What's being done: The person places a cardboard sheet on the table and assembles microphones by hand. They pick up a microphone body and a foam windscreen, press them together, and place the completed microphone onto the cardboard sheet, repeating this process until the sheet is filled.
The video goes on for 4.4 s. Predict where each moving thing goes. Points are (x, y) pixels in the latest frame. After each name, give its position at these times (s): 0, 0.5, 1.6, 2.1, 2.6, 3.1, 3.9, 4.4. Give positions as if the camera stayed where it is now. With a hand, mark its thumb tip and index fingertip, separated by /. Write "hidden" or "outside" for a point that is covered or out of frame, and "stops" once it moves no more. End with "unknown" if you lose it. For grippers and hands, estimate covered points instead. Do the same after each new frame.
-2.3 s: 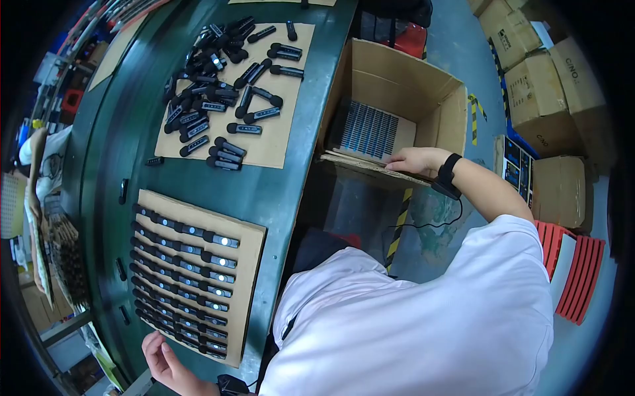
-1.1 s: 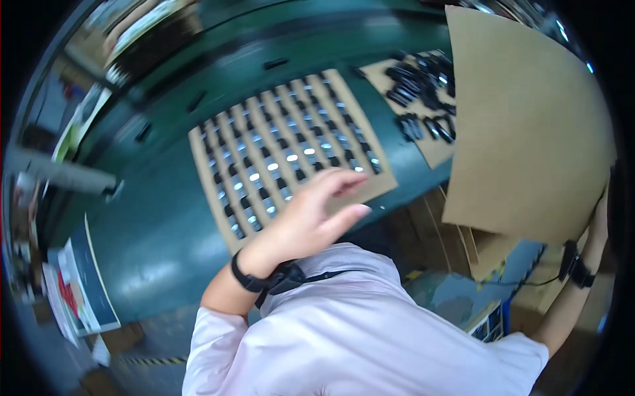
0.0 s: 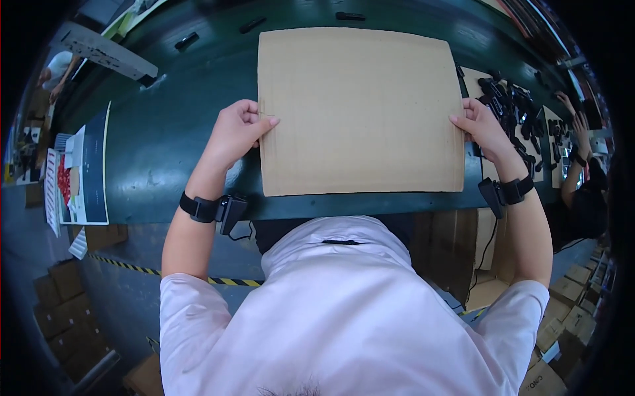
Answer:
black clip-on microphone: (187, 41) (187, 41) hidden (197, 47) (242, 16) (250, 14) (392, 88) (270, 109)
black clip-on microphone: (252, 25) (252, 25) (252, 25) (210, 45) (253, 18) (250, 18) (355, 127) (488, 136)
black clip-on microphone: (349, 16) (349, 16) (349, 16) (349, 16) (349, 16) (257, 27) (337, 126) (481, 136)
left hand: (278, 119)/(267, 117) (223, 66)/(211, 63) (169, 51)/(167, 55) (209, 47)/(191, 46) (253, 18)/(242, 15) (259, 24)/(251, 15) (384, 122)/(381, 116) (266, 118)/(260, 107)
right hand: (451, 117)/(452, 109) (488, 126)/(489, 111) unknown

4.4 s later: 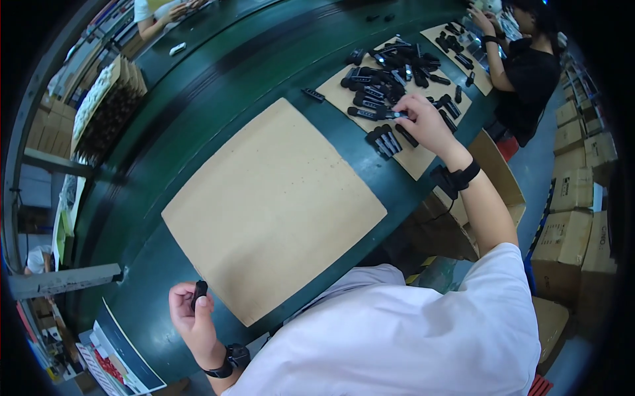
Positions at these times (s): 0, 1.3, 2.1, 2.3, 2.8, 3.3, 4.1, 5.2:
black clip-on microphone: (199, 293) (247, 305) (244, 306) (251, 305) (244, 311) (164, 265) (168, 223) (169, 221)
black clip-on microphone: (372, 18) (372, 18) (372, 18) (372, 18) (372, 18) (372, 18) (372, 18) (321, 45)
left hand: (204, 294)/(196, 285) (266, 304)/(249, 293) (262, 300)/(252, 288) (265, 301)/(256, 289) (263, 305)/(258, 301) (175, 242)/(170, 235) (205, 239)/(179, 221) (174, 248)/(179, 250)
right hand: (399, 122)/(396, 112) (279, 299)/(266, 284) (282, 291)/(262, 289) (277, 296)/(259, 293) (254, 281)/(248, 281) (186, 218)/(184, 210) (178, 195)/(182, 190) (297, 45)/(301, 41)

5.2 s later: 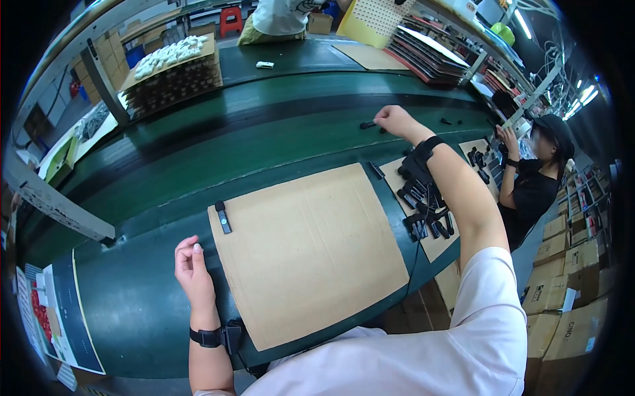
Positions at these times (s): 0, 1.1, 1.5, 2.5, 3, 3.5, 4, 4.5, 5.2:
black clip-on microphone: (368, 125) (363, 184) (317, 290) (297, 290) (292, 290) (300, 295) (291, 261) (294, 290) (275, 320)
left hand: (196, 247)/(200, 252) (200, 248)/(204, 244) (290, 313)/(283, 287) (283, 306)/(274, 282) (279, 302)/(271, 281) (287, 304)/(288, 285) (272, 282)/(268, 275) (255, 284)/(254, 281) (255, 287)/(255, 283)
right hand: (374, 123)/(376, 121) (376, 191)/(371, 176) (315, 303)/(317, 283) (296, 309)/(304, 279) (302, 298)/(301, 275) (300, 301)/(292, 285) (280, 240)/(275, 244) (280, 220)/(281, 219) (284, 330)/(279, 308)

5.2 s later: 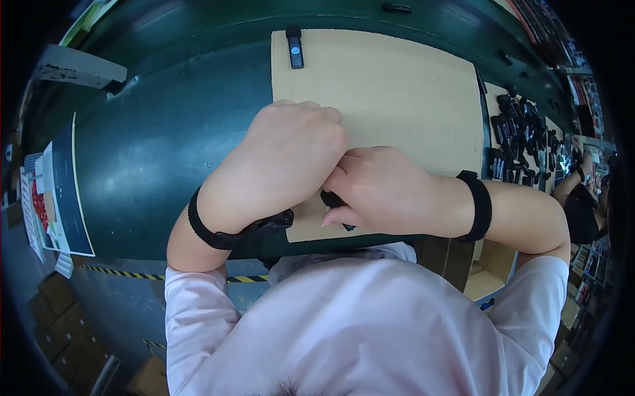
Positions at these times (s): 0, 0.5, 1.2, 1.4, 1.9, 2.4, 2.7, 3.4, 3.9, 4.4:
black clip-on microphone: (337, 208) (369, 181) (320, 44) (321, 41) stops
black clip-on microphone: (397, 8) (397, 8) (397, 8) (397, 8) (397, 8) outside outside (369, 48) (368, 11) (357, 28)
left hand: (316, 152)/(317, 146) (320, 151)/(323, 145) (322, 157)/(329, 150) (323, 157)/(330, 151) (329, 156)/(333, 152) (337, 148)/(339, 129) (297, 61)/(293, 16) (339, 113)/(335, 68) (327, 102)/(322, 55) (331, 107)/(335, 65)
right hand: (334, 222)/(336, 190) (380, 193)/(368, 174) (325, 34)/(320, 32) (327, 33)/(323, 30) (366, 3)/outside (340, 1)/outside (348, 40)/(341, 28) (363, 112)/(366, 66) (370, 108)/(380, 54) (365, 107)/(380, 62)

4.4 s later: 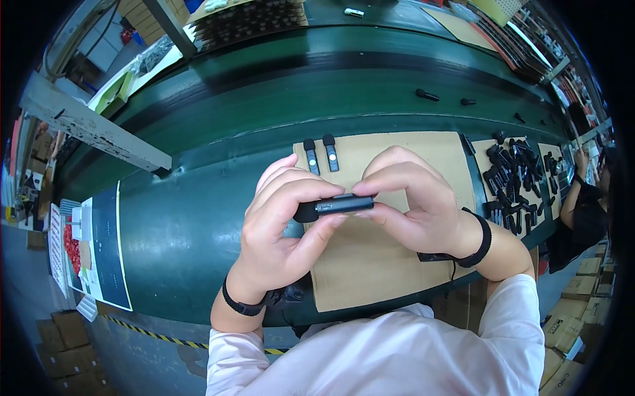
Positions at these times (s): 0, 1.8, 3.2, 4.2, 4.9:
black clip-on microphone: (334, 207) (350, 151) stops
black clip-on microphone: (428, 95) (428, 95) (348, 194) (342, 208) (362, 213)
left hand: (337, 216)/(336, 192) (355, 235)/(349, 221) (337, 209)/(332, 180) (338, 219)/(335, 194) (341, 220)/(353, 200)
right hand: (359, 213)/(361, 188) (345, 141)/(347, 134) (369, 202)/(363, 176) (365, 218)/(369, 193) (365, 181)/(354, 171)

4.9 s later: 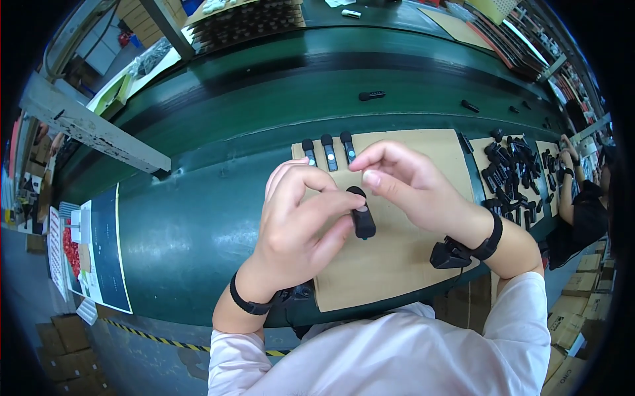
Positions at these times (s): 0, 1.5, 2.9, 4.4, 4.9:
black clip-on microphone: (361, 213) (371, 148) (365, 147) stops
black clip-on microphone: (372, 96) (372, 96) (285, 106) (394, 292) (400, 288)
black clip-on microphone: (470, 105) (470, 105) (490, 112) (432, 273) (431, 272)
left hand: (341, 219)/(352, 199) (339, 198)/(338, 187) (282, 109)/(278, 99) (365, 295)/(363, 276) (373, 293)/(372, 275)
right hand: (364, 181)/(353, 170) (365, 137)/(365, 131) (484, 144)/(477, 136) (419, 282)/(425, 265) (418, 280)/(426, 264)

